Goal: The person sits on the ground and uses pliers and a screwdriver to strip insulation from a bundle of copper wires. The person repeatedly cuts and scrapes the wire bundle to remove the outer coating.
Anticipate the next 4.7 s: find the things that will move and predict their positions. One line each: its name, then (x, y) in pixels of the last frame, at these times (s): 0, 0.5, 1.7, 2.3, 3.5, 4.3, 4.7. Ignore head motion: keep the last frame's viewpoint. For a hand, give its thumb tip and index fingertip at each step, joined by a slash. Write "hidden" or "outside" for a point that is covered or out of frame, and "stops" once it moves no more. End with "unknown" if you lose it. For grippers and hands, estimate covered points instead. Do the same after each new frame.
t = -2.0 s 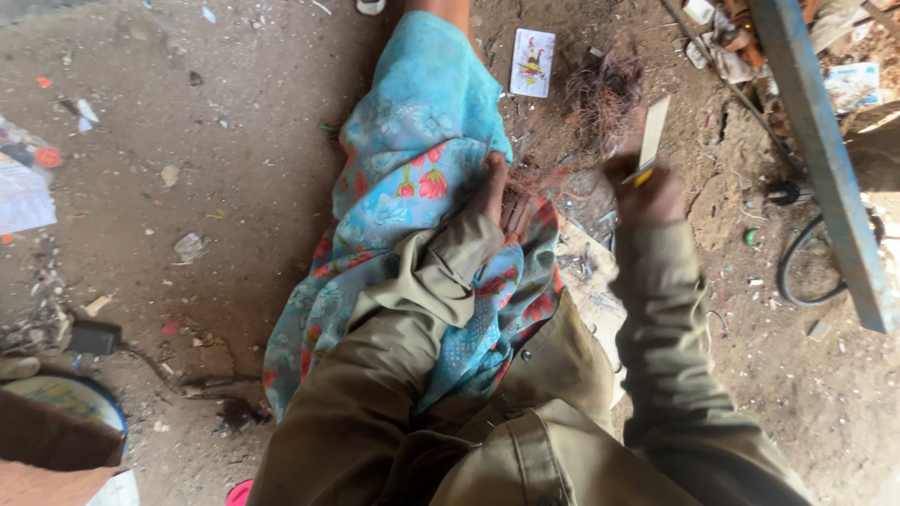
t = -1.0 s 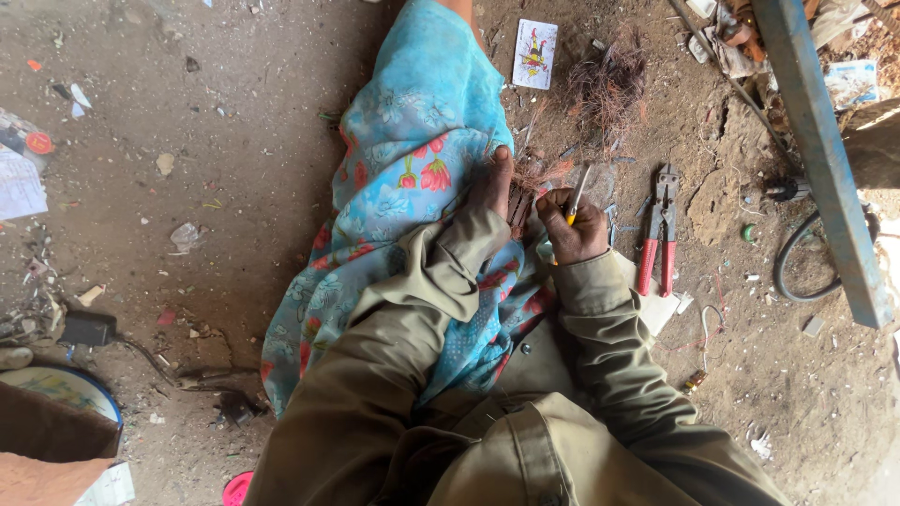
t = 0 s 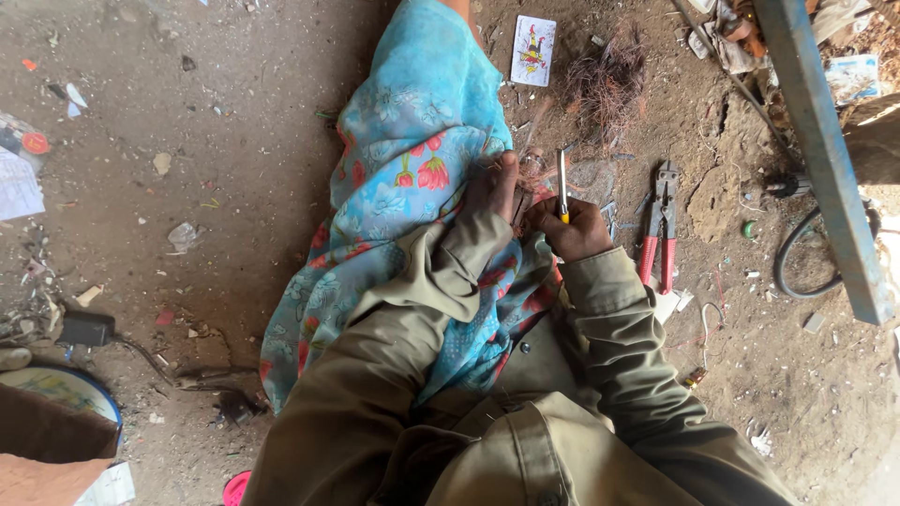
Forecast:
motor armature with copper windings: (522, 197) (525, 200) (520, 197) (526, 196) (515, 177) (515, 189) (515, 195)
long yellow-handled screwdriver tool: (565, 232) (597, 226) (572, 233) (576, 230) (621, 269) (596, 237) (581, 211)
left hand: (503, 200)/(508, 160) (508, 196)/(512, 150) (519, 199)/(537, 175) (537, 200)/(553, 176) (529, 189)/(523, 137) (502, 200)/(499, 144) (534, 188)/(540, 189)
right hand: (537, 215)/(533, 215) (593, 195)/(578, 202) (537, 216)/(537, 215) (559, 213)/(567, 212) (597, 269)/(598, 276) (556, 213)/(561, 211) (548, 180)/(547, 189)

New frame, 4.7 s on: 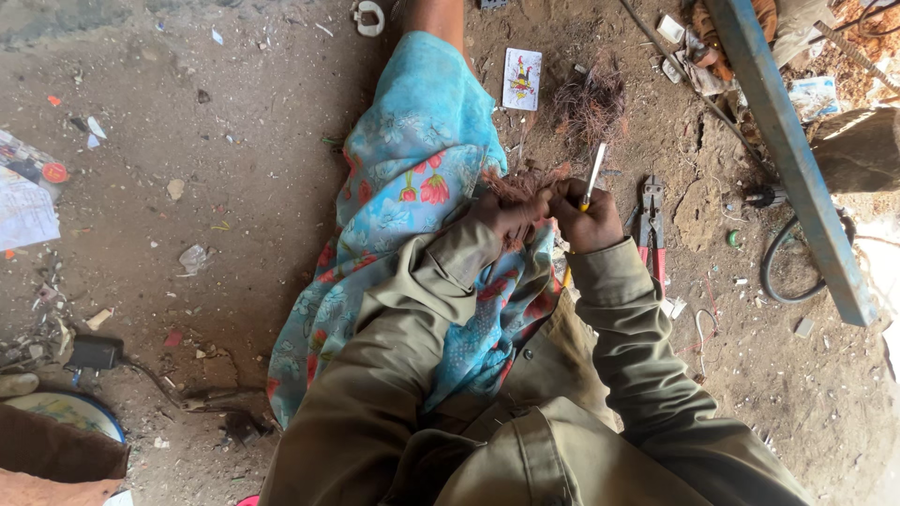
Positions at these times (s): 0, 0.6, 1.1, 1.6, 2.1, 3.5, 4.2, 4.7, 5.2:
motor armature with copper windings: (516, 208) (519, 207) (521, 204) (520, 205) (522, 207) (523, 216) (524, 225) (526, 220) (511, 206)
long yellow-handled screwdriver tool: (579, 221) (578, 225) (582, 232) (575, 202) (643, 169) (607, 269) (703, 287) (703, 267) (581, 270)
left hand: (534, 201)/(539, 202) (527, 193)/(526, 196) (529, 206)/(534, 175) (528, 201)/(525, 175) (522, 222)/(527, 186) (517, 214)/(525, 178) (527, 207)/(528, 193) (533, 198)/(527, 220) (496, 185)/(496, 188)
right hand: (547, 192)/(547, 201) (557, 195)/(554, 197) (562, 204)/(561, 209) (561, 182)/(556, 178) (639, 131)/(631, 137) (584, 228)/(572, 243) (587, 244)/(594, 237) (588, 234)/(588, 233) (544, 231)/(544, 236)

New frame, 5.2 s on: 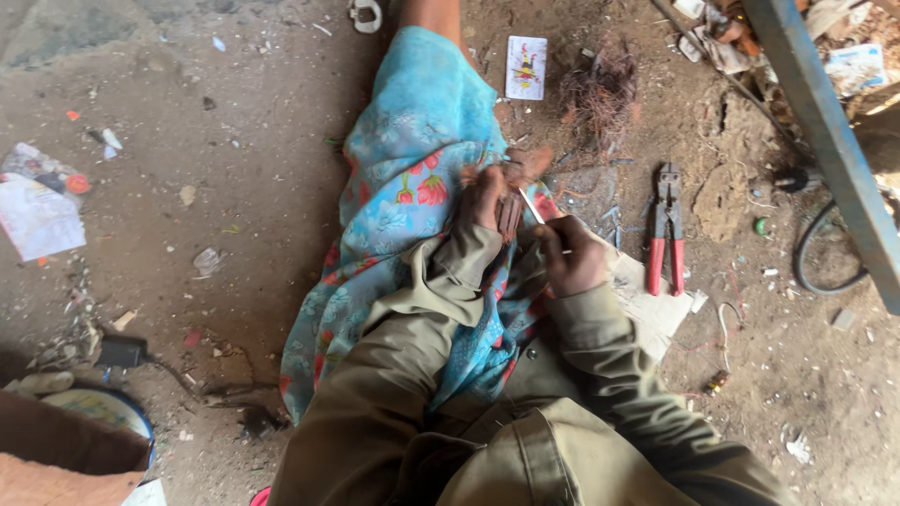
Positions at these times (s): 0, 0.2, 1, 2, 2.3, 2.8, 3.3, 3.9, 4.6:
motor armature with copper windings: (510, 204) (495, 194) (508, 209) (512, 212) (507, 203) (508, 216) (506, 216) (511, 224) (490, 200)
long yellow-handled screwdriver tool: (577, 267) (552, 264) (635, 266) (612, 263) (558, 266) (708, 92) (632, 274) (674, 286) (543, 261)
left hand: (493, 183)/(495, 186) (464, 173)/(494, 177) (492, 179)/(515, 203) (499, 180)/(518, 211) (489, 183)/(491, 166) (480, 181)/(511, 184) (480, 182)/(509, 195) (503, 196)/(502, 207) (459, 176)/(475, 169)
right hand: (538, 229)/(538, 234) (514, 231)/(521, 228) (568, 235)/(560, 211) (557, 231)/(550, 213) (533, 236)/(529, 227) (721, 82)/(695, 75) (561, 236)/(560, 221) (571, 239)/(564, 232) (520, 229)/(518, 224)

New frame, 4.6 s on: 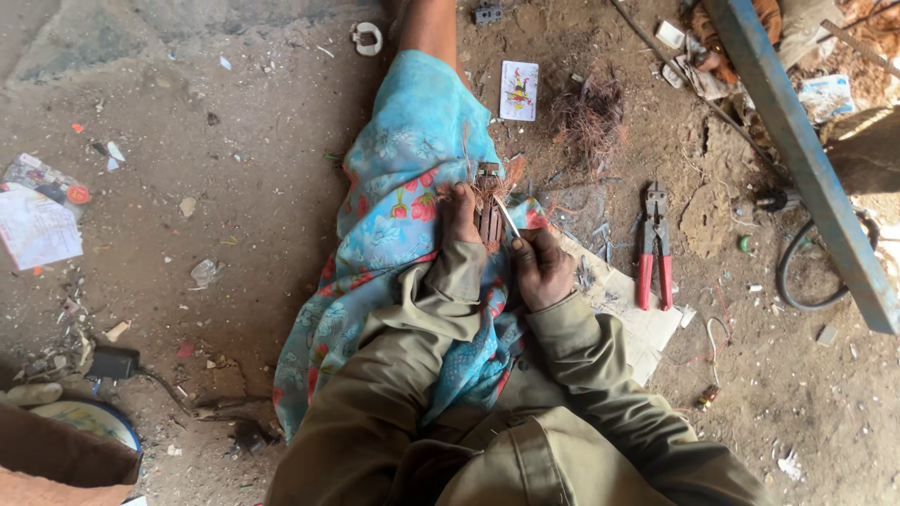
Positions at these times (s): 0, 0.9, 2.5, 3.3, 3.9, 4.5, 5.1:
motor armature with copper windings: (489, 214) (504, 224) (496, 212) (500, 212) (501, 210) (508, 208) (511, 215)
long yellow-handled screwdriver tool: (541, 273) (644, 270) (633, 219) (552, 247) (568, 245) (563, 260) (564, 235)
left hand: (460, 190)/(474, 184) (479, 194)/(509, 215) (476, 188)/(483, 208) (498, 208)/(492, 179) (489, 211)/(482, 171) (491, 221)/(489, 176) (509, 199)/(512, 179)
right hand: (519, 241)/(517, 237) (556, 239)/(557, 227) (649, 168)/(617, 181) (525, 225)/(527, 230) (531, 226)/(538, 219) (534, 244)/(529, 243) (532, 217)/(528, 213)

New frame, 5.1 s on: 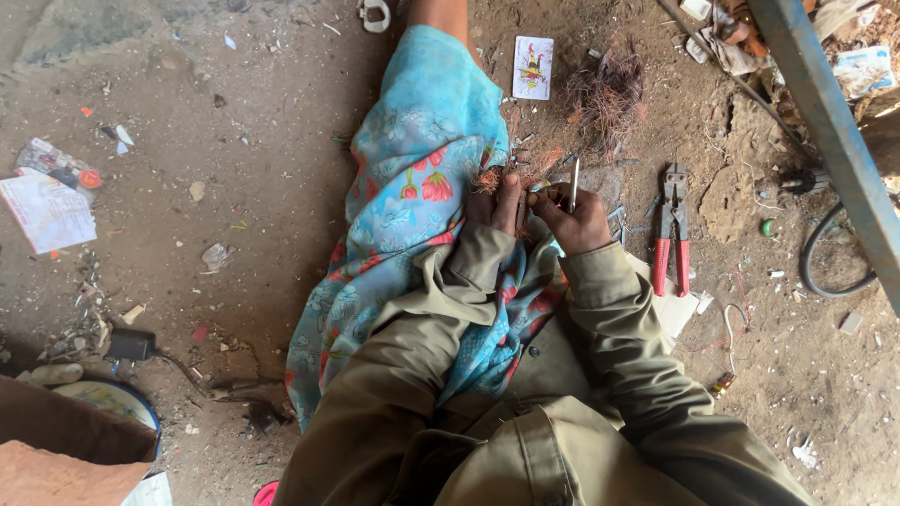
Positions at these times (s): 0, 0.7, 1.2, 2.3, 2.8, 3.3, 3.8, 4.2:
long yellow-handled screwdriver tool: (571, 221) (575, 236) (571, 254) (572, 238) (578, 218) (657, 251) (691, 196) (696, 206)
left hand: (513, 184)/(517, 163) (510, 193)/(505, 163) (506, 191)/(486, 152) (509, 195)/(498, 162) (504, 176)/(515, 199) (482, 173)/(484, 164) (484, 165)/(495, 163) (500, 191)/(502, 157)
right hand: (537, 201)/(534, 197) (548, 223)/(544, 230) (539, 223)/(534, 227) (531, 223)/(534, 218) (555, 186)/(550, 193) (661, 199)/(645, 206) (750, 119)/(705, 134) (722, 200)/(689, 212)

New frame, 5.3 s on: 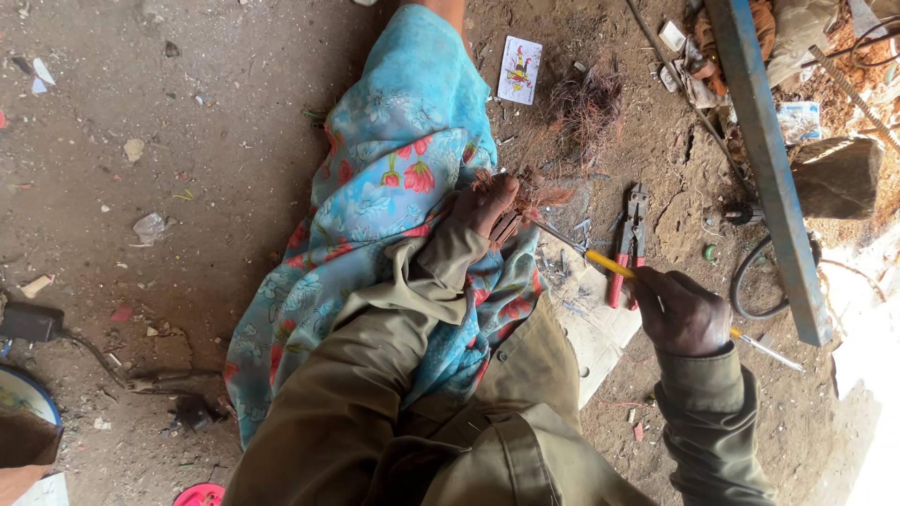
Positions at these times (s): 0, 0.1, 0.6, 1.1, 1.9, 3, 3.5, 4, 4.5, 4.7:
motor armature with copper windings: (508, 218) (510, 219) (512, 218) (513, 221) (510, 213) (501, 197) (493, 206) stops
long yellow-handled screwdriver tool: (664, 292) (664, 291) (650, 302) (684, 295) (694, 276) (539, 280) (752, 221) (603, 300) (635, 303) (635, 297)
left hand: (511, 184)/(518, 212) (509, 202)/(515, 191) (511, 219)/(514, 190) (517, 216)/(525, 195) (516, 210)/(510, 179) (477, 176)/(501, 177) (464, 180)/(505, 182) (457, 164)/(496, 171) stops
right hand: (632, 280)/(636, 268) (632, 275)/(634, 265) (620, 298)/(621, 291) (641, 281)/(646, 273) (645, 261)/(652, 255) (527, 261)/(510, 271) (706, 213)/(686, 211) (577, 278)/(584, 278) (602, 287)/(609, 272) (604, 280)/(611, 263)

